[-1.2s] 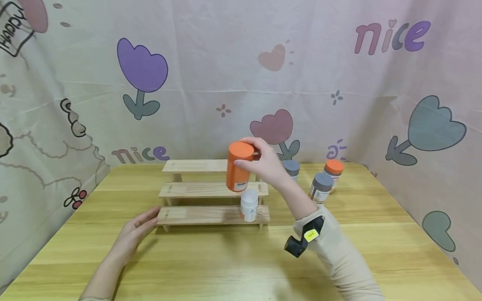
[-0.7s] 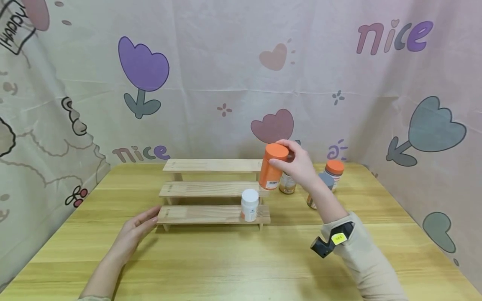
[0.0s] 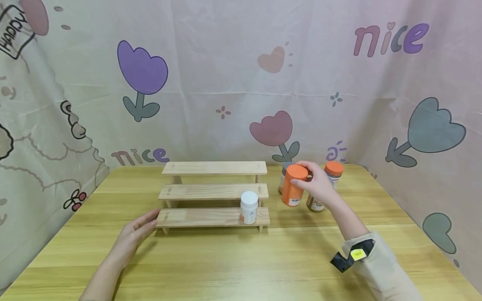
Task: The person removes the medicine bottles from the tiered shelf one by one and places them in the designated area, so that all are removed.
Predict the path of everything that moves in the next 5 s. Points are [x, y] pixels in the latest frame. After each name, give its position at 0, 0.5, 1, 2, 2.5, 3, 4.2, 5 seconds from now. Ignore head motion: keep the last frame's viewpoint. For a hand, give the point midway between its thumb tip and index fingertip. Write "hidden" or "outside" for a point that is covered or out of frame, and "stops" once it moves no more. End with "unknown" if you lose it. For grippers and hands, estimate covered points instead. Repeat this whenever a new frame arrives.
solid orange medicine bottle: [294, 186] [302, 200] [302, 211] stops
small white medicine bottle: [249, 208] [249, 208] [249, 208] [249, 208] [249, 208] [249, 208] [254, 204] [291, 178]
right hand: [291, 173] [300, 188] [301, 200] [304, 195] [288, 186] [256, 193] [248, 196] [289, 166]

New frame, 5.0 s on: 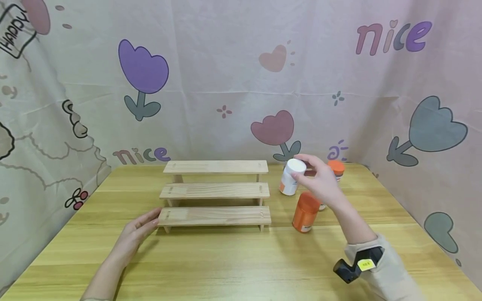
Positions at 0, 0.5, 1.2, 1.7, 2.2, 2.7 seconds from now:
small white medicine bottle: [292, 177] [323, 175] [357, 196] [358, 210] [355, 216] [353, 216]
right hand: [291, 166] [323, 164] [358, 186] [358, 202] [355, 207] [353, 209]

